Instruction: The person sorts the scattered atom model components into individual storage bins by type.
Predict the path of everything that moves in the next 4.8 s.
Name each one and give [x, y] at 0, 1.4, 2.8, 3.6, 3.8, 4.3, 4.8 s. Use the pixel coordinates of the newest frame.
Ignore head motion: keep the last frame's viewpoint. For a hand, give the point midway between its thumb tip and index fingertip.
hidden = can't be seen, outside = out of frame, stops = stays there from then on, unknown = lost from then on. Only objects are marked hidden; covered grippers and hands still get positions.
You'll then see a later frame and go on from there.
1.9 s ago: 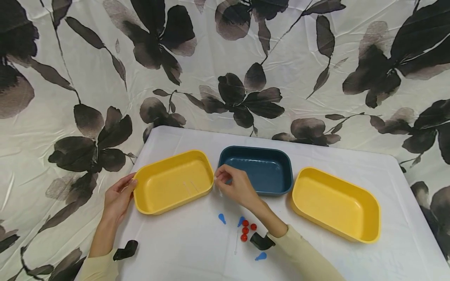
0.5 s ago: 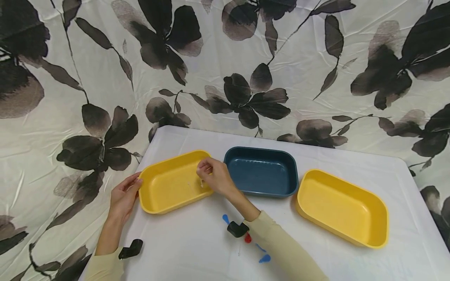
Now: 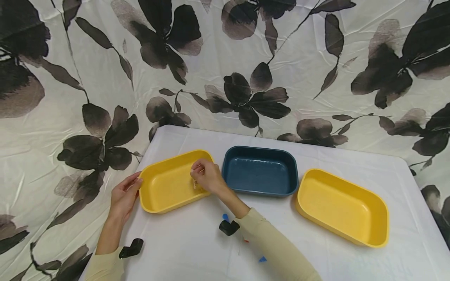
clear plastic bond tube: [194, 183] hidden [174, 193] stops
right hand: [187, 171] [176, 184] [188, 179] [205, 181] [209, 183] [218, 194] [223, 209]

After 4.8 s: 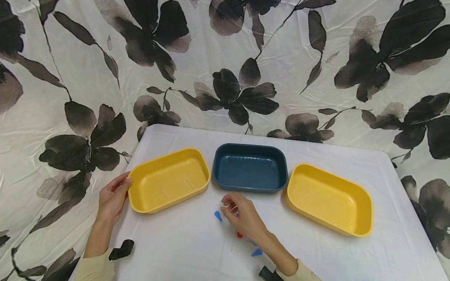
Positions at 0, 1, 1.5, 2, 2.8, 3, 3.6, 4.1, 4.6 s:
clear plastic bond tube: [233, 243] hidden hidden hidden [223, 243] [222, 243] [224, 227] [221, 213] [216, 196]
right hand: [215, 205] [226, 232] [227, 235] [224, 242] [221, 242] [221, 242] [219, 228] [215, 212] [208, 197]

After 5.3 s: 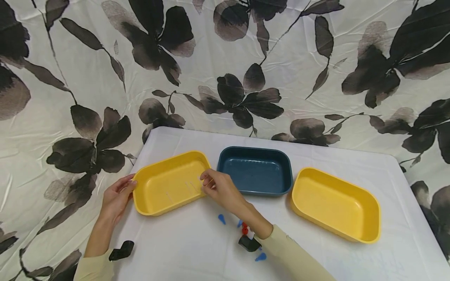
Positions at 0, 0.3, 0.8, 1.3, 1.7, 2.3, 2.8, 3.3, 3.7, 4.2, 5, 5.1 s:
clear plastic bond tube: [204, 187] [199, 183] [192, 182] [187, 186] [182, 185] [179, 186] stops
right hand: [196, 183] [191, 179] [184, 175] [179, 178] [177, 181] [179, 186] [179, 186] [181, 183] [183, 180] [189, 180] [203, 184] [205, 186]

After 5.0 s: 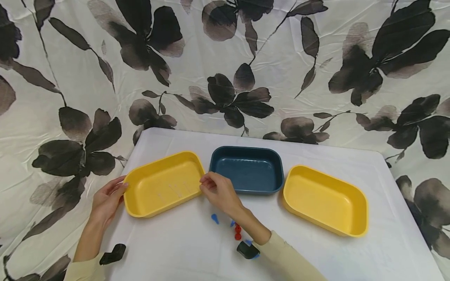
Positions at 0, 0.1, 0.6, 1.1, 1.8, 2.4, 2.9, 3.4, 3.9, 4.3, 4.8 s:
left hand: [123, 179] [124, 179] [123, 179] [120, 179] [131, 181] [151, 181] [170, 184] [191, 187] [205, 189] [213, 192] [216, 189]
right hand: [195, 184] [197, 185] [208, 192] [217, 197] [228, 202] [237, 207] [244, 213] [247, 219] [246, 228] [245, 227] [238, 225]

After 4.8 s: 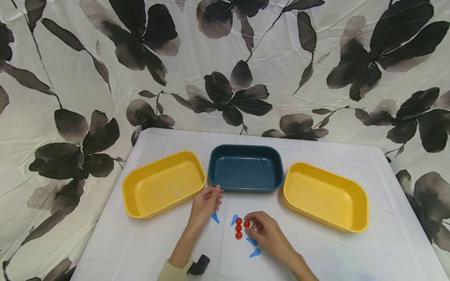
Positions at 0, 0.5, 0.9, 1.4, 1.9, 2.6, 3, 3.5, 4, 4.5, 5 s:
red atom ball: [247, 224] [247, 223] [248, 221] [250, 212] [252, 194] [257, 175] [254, 178] [254, 180] stops
right hand: [238, 223] [237, 223] [238, 221] [241, 212] [244, 194] [247, 176] [246, 177] [246, 181] [246, 181] [249, 178] [252, 178]

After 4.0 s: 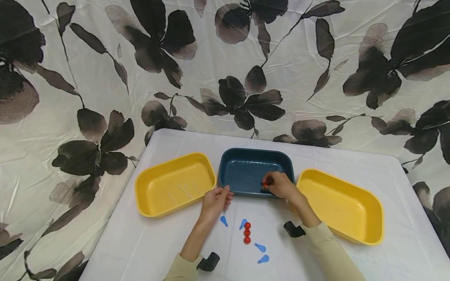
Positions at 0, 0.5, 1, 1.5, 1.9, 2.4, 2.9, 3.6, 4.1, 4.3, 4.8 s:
red atom ball: [247, 226] [247, 226] [247, 226] [247, 226] [247, 226] [247, 226] [247, 226] [250, 223] [258, 212] [259, 207] [263, 193]
right hand: [256, 185] [260, 183] [263, 183] [260, 191] [255, 199] [247, 211] [243, 221] [242, 223] [249, 213] [251, 208] [254, 194]

